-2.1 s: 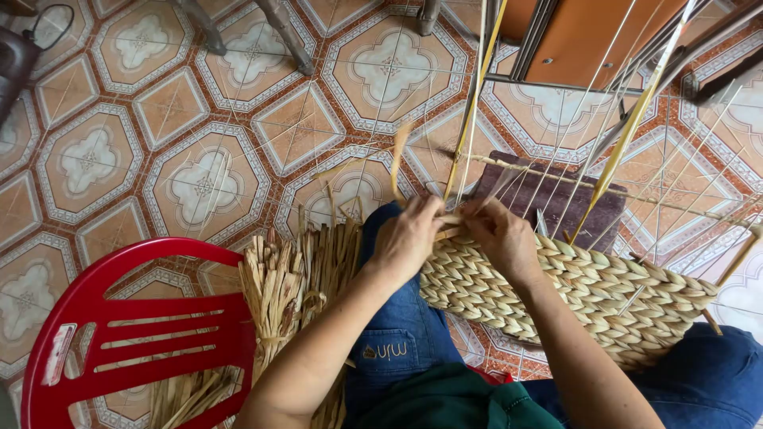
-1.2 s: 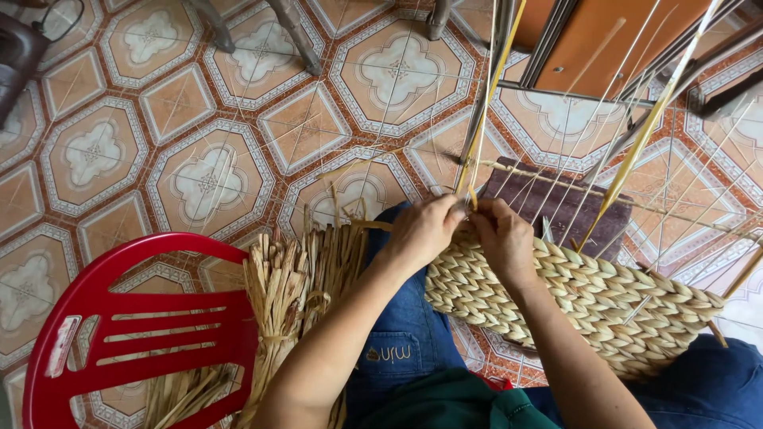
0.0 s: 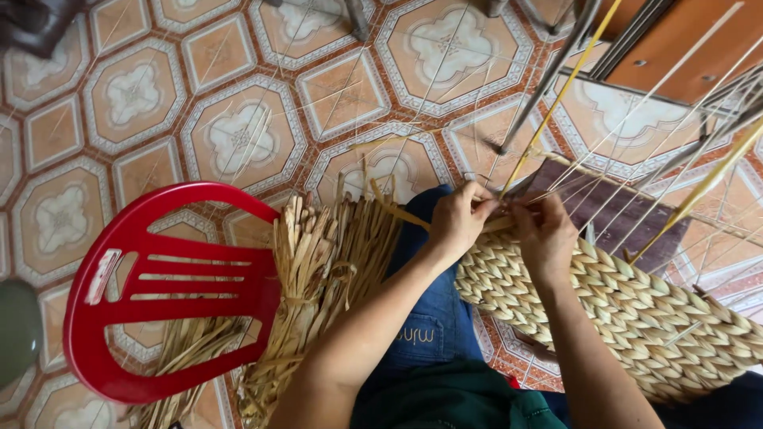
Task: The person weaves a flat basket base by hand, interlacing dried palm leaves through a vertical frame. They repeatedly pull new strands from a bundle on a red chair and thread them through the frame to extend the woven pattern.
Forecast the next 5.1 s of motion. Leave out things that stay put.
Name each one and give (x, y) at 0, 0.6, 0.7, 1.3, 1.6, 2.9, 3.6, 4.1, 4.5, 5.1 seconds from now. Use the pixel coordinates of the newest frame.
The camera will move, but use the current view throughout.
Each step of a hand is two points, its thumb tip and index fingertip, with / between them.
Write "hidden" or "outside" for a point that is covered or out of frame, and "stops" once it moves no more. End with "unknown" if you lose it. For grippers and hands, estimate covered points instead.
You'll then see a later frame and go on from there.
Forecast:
orange-tan dried leaf strand: (405, 216) (429, 226) (429, 226) (429, 226) hidden hidden (540, 112) (516, 157) (463, 187) (426, 162)
long dried leaf strand: hidden hidden hidden (315, 180) (372, 180) hidden hidden hidden hidden hidden
left hand: (494, 202)/(487, 197) (357, 190)/(357, 203) (357, 196)/(356, 203) outside (516, 204)/(519, 200) (484, 206)/(500, 194) (491, 210)/(485, 205) (485, 167)/(492, 181) (440, 157)/(447, 158) (482, 226)/(488, 228)
right hand: (517, 205)/(519, 203) (554, 255)/(546, 249) (558, 256)/(550, 249) (546, 227)/(547, 211) (527, 202)/(529, 204) (543, 191)/(540, 196) (519, 187)/(533, 186) (505, 191)/(503, 199) (504, 183)/(493, 174) (467, 192)/(482, 187)

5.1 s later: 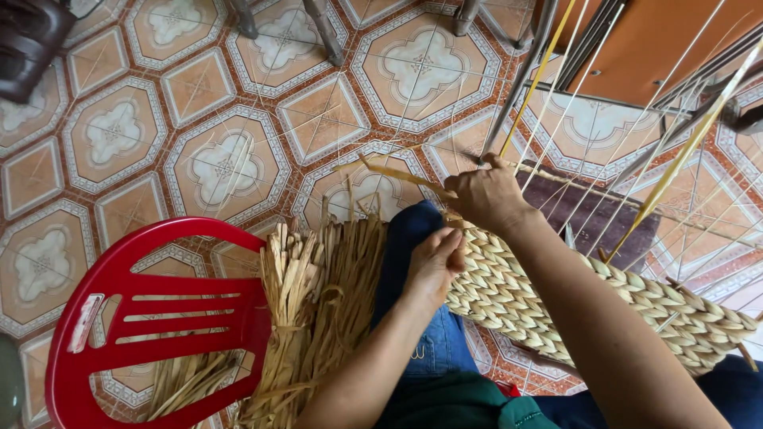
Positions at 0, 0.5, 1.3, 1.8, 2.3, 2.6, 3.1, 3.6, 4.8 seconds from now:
orange-tan dried leaf strand: (403, 176) (403, 159) (415, 182) (421, 184) (512, 259) (565, 242) (563, 208) (569, 203) (520, 238)
long dried leaf strand: hidden hidden hidden hidden hidden (560, 230) (527, 319) (514, 322) (596, 298)
left hand: (462, 234)/(468, 236) (459, 216)/(460, 212) (465, 219)/(472, 213) (472, 212)/(473, 213) (463, 215)/(479, 213) (475, 207)/(486, 207) (481, 207)/(479, 201) (484, 200)/(485, 195) (497, 224)/(499, 218)
right hand: (445, 203)/(459, 197) (443, 185)/(464, 189) (499, 215)/(498, 200) (497, 213)/(500, 197) (510, 244)/(500, 230) (566, 293)/(553, 281) (538, 240)/(529, 224) (523, 216)/(514, 214) (544, 227)/(536, 209)

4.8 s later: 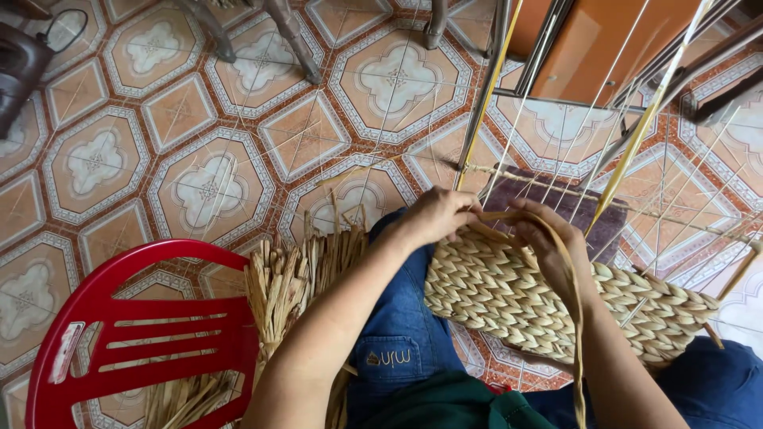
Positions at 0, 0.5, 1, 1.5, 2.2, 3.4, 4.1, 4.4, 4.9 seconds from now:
orange-tan dried leaf strand: (501, 237) (511, 269) (512, 273) (510, 270) (553, 200) (541, 252) (519, 247) (533, 276) (534, 268)
long dried leaf strand: (576, 292) (570, 282) (670, 188) (629, 277) (623, 349) hidden (626, 221) (687, 294) (686, 335)
left hand: (477, 225)/(479, 219) (476, 210)/(477, 207) (482, 221)/(490, 216) (461, 187)/(459, 186) (489, 215)/(483, 214) (503, 205)/(495, 199) (497, 222)/(500, 215) (510, 228)/(510, 230) (512, 216)/(511, 210)
right hand: (521, 225)/(513, 209) (502, 222)/(488, 226) (538, 247)/(548, 224) (542, 254)/(558, 249) (520, 227)/(517, 218) (507, 273)/(512, 262) (538, 209)/(532, 207) (554, 244)/(542, 232) (550, 261)/(572, 268)

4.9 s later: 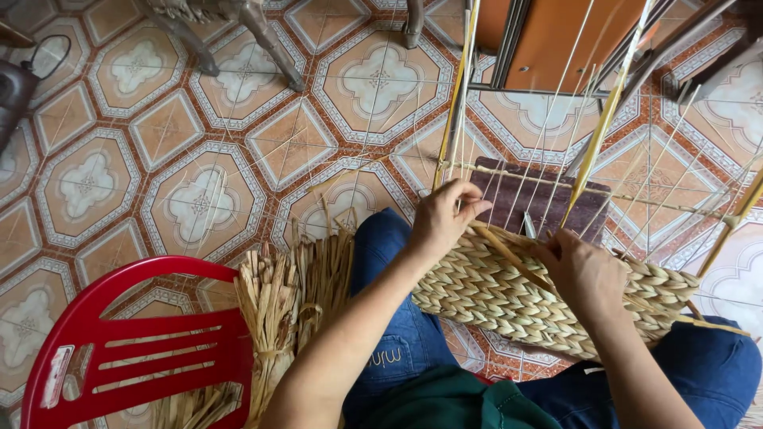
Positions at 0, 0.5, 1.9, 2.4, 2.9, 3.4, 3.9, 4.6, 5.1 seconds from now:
orange-tan dried leaf strand: (515, 260) (559, 252) (529, 243) hidden hidden hidden hidden hidden hidden
long dried leaf strand: (668, 315) (692, 326) (689, 327) (615, 227) (585, 242) (685, 300) (691, 297) (691, 303) (689, 292)
left hand: (490, 211)/(488, 204) (500, 241)/(504, 232) (513, 209)/(506, 208) (515, 232)/(508, 233) (514, 230)/(514, 232) (522, 221)/(523, 214) (527, 242)/(533, 221) (530, 228)/(541, 233) (471, 219)/(473, 196)
right hand: (532, 252)/(555, 257) (534, 249)/(523, 242) (533, 273)/(542, 269) (529, 232)/(537, 239) (577, 239)/(564, 228) (569, 263)/(580, 263) (565, 252)/(567, 246) (555, 246)/(571, 233) (571, 254)/(586, 257)

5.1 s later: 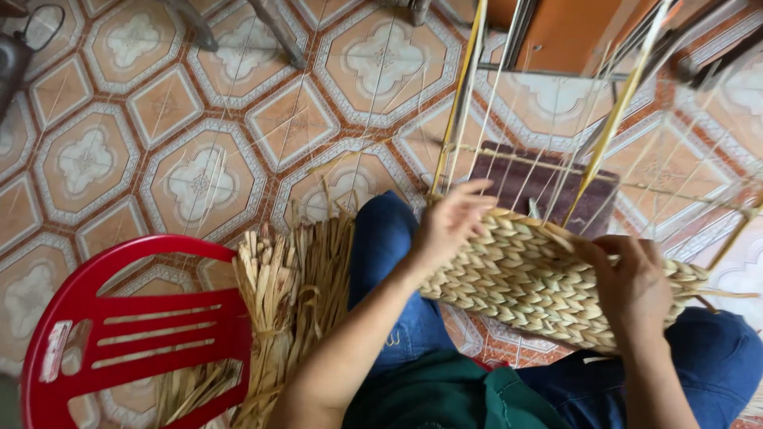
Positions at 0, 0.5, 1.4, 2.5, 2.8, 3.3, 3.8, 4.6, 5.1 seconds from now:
long pale dried leaf strand: hidden hidden (301, 196) (597, 187) (695, 320) (690, 292) (741, 306) (720, 307) (711, 314)
left hand: (482, 208)/(485, 185) (324, 233)/(329, 231) (287, 116)/(286, 109) (543, 223)/(538, 220) (537, 230)/(537, 230) (538, 217)/(534, 212) (558, 233)/(554, 229) (555, 218)/(554, 216) (551, 226)/(549, 226)
right hand: (582, 248)/(598, 251) (595, 272)/(605, 270) (618, 267)/(624, 265) (731, 302)/(750, 276) (574, 239)/(578, 230) (549, 233)/(566, 228) (619, 237)/(626, 231) (589, 210)/(593, 183) (575, 223)/(574, 220)

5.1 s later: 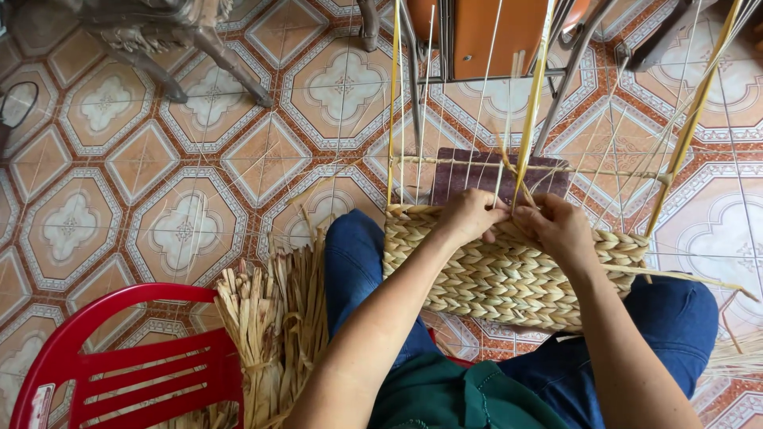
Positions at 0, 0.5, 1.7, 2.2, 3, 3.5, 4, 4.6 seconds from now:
long pale dried leaf strand: (662, 274) (665, 278) (645, 205) (638, 167) (671, 275) (676, 271) (685, 268) (707, 287)
left hand: (505, 216)/(504, 217) (500, 211)/(502, 213) (518, 213)/(513, 222) (519, 218)/(520, 218) (524, 206)/(526, 205) (526, 218)/(523, 218) (520, 210)/(526, 216) (386, 211)/(378, 193)
right hand: (521, 210)/(521, 207) (582, 224)/(578, 220) (530, 236)/(532, 224) (586, 206)/(577, 213) (552, 256)/(567, 241) (553, 222)/(551, 210) (566, 224)/(572, 205) (607, 249)/(627, 252)

